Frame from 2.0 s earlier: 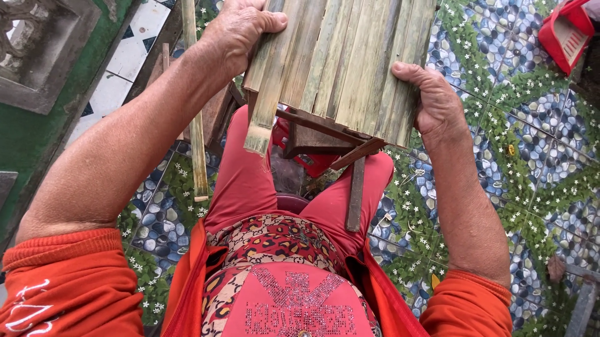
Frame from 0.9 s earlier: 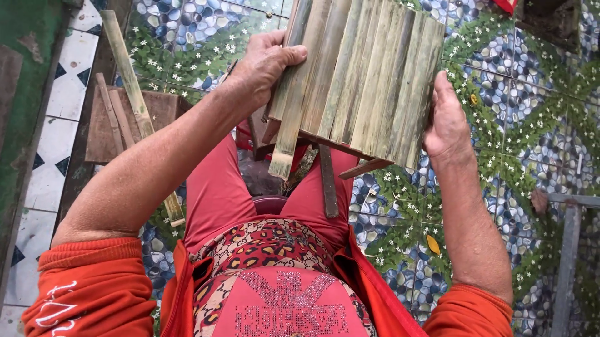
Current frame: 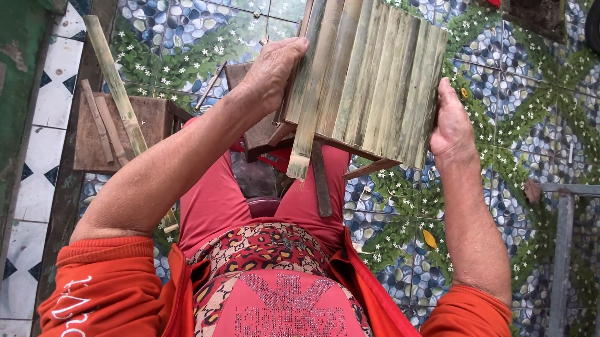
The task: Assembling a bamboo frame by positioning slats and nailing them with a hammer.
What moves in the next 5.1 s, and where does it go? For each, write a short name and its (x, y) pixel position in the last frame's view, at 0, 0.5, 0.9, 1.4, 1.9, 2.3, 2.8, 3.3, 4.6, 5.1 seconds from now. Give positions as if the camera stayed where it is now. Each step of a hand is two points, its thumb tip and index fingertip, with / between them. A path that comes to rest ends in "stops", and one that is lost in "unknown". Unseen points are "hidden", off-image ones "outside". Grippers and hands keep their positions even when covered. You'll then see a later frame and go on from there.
bamboo-slatted wooden frame: (361, 82) (375, 83) (369, 90) (347, 80) (322, 84) (300, 71) (278, 71) (315, 76) (455, 174) (464, 178)
left hand: (306, 40)/(307, 57) (324, 48)/(318, 64) (315, 68)/(314, 61) (275, 69)/(275, 57) (249, 91)/(255, 65) (212, 72)/(215, 47) (205, 66)/(208, 46) (233, 59)/(242, 31) (420, 144)/(425, 123) (431, 150)/(433, 129)
right hand: (446, 79)/(422, 79) (452, 83)/(429, 82) (451, 92)/(425, 93) (431, 71)/(409, 71) (411, 79)/(394, 84) (398, 56)/(378, 58) (361, 61)/(344, 63) (403, 70)/(383, 72) (516, 220)/(499, 208) (524, 226)/(506, 212)

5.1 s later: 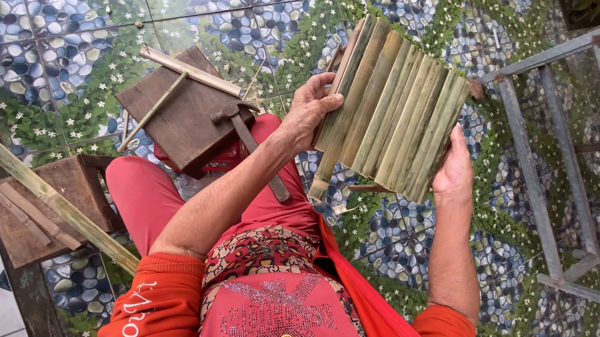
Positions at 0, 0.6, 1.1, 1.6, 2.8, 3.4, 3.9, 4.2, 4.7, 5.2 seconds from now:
bamboo-slatted wooden frame: (391, 110) (390, 116) (368, 142) (349, 152) (326, 159) (320, 149) (320, 153) (321, 152) (326, 140) (326, 140)
left hand: (346, 98)/(341, 76) (344, 99)/(345, 83) (337, 131)/(332, 118) (325, 138)/(316, 133) (302, 158)/(284, 159) (304, 151)/(280, 157) (290, 190)/(285, 175) (292, 191)/(276, 180) (333, 156)/(322, 145) (236, 121)/(240, 110)
right hand: (460, 131)/(443, 125) (451, 129)/(435, 123) (414, 146)/(399, 145) (391, 157)/(386, 160) (357, 142)/(356, 144) (352, 131)/(351, 129) (351, 135)/(351, 132) (349, 133)/(352, 131) (351, 135)/(361, 136) (361, 164)/(369, 163)

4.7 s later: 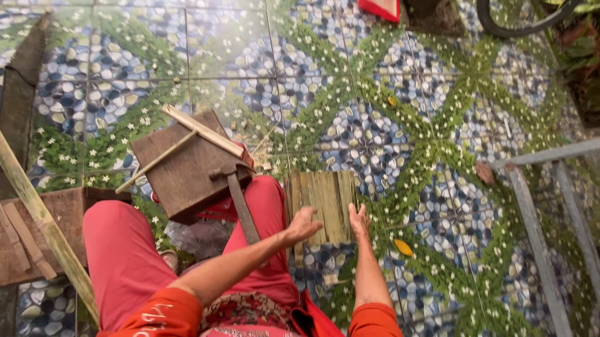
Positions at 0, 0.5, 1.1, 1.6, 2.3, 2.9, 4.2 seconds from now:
claw hammer: (241, 206) (241, 206) (241, 206) (241, 206) (237, 207) (197, 197) (90, 184)
left hand: (326, 222)/(318, 209) (231, 179)/(236, 171) (214, 223)/(220, 219) (238, 221)/(234, 220) (248, 205)/(242, 206) (203, 193)/(193, 190) (141, 184)/(125, 172)
right hand: (350, 202)/(362, 205) (357, 233)/(366, 233) (302, 247)/(302, 250) (295, 248)/(297, 245) (303, 249)/(303, 248) (302, 248)/(305, 246) (308, 233)/(316, 228)

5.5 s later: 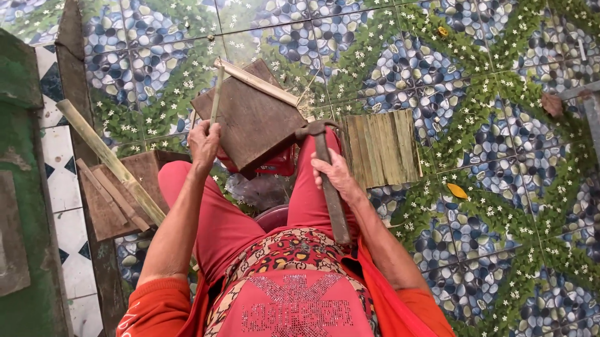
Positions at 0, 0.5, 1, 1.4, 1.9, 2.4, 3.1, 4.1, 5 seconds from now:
claw hammer: (328, 178) (280, 164) (287, 164) (271, 91) (243, 86) (245, 99) (257, 141) (255, 139) (259, 131)
thin green bamboo strip: (215, 108) (223, 103) (217, 96) (235, 102) (234, 105) (212, 115) (225, 139) (227, 137) (225, 131)
left hand: (220, 126)/(218, 123) (223, 120)/(227, 119) (226, 113)/(229, 121) (246, 117)/(246, 113) (233, 122)/(217, 99) (196, 106)/(209, 110) (215, 138)/(221, 138) (216, 136)/(223, 139) (212, 122)/(220, 125)
right hand: (310, 160)/(312, 155) (262, 149)/(265, 148) (274, 161)/(277, 158) (252, 101)/(260, 86) (224, 98)/(233, 84) (226, 120)/(231, 105) (257, 159)/(259, 147) (257, 157)/(259, 142) (259, 150)/(261, 136)

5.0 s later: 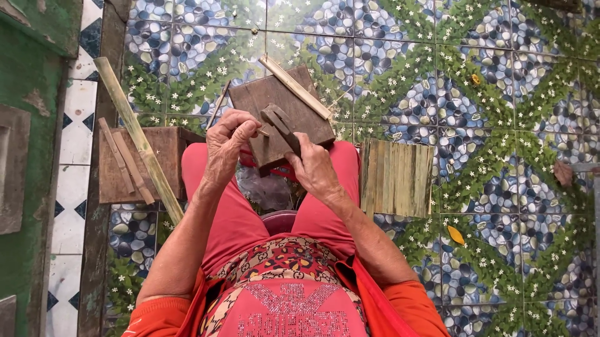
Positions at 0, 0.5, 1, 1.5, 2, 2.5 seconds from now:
claw hammer: (291, 139) (285, 143) (295, 140) (298, 163) (318, 164) (316, 168)
thin green bamboo strip: (262, 132) (260, 133) (255, 133) (231, 118) (234, 113) (236, 112)
left hand: (255, 121)/(260, 125) (254, 123)/(259, 127) (244, 122)/(251, 126) (189, 94)/(201, 96) (155, 92)/(177, 93) (208, 120)/(217, 122)
right hand: (286, 157)/(291, 144) (283, 158)/(288, 147) (287, 155)/(295, 147) (283, 162)/(288, 159) (302, 156)/(303, 152) (299, 161)/(300, 156)

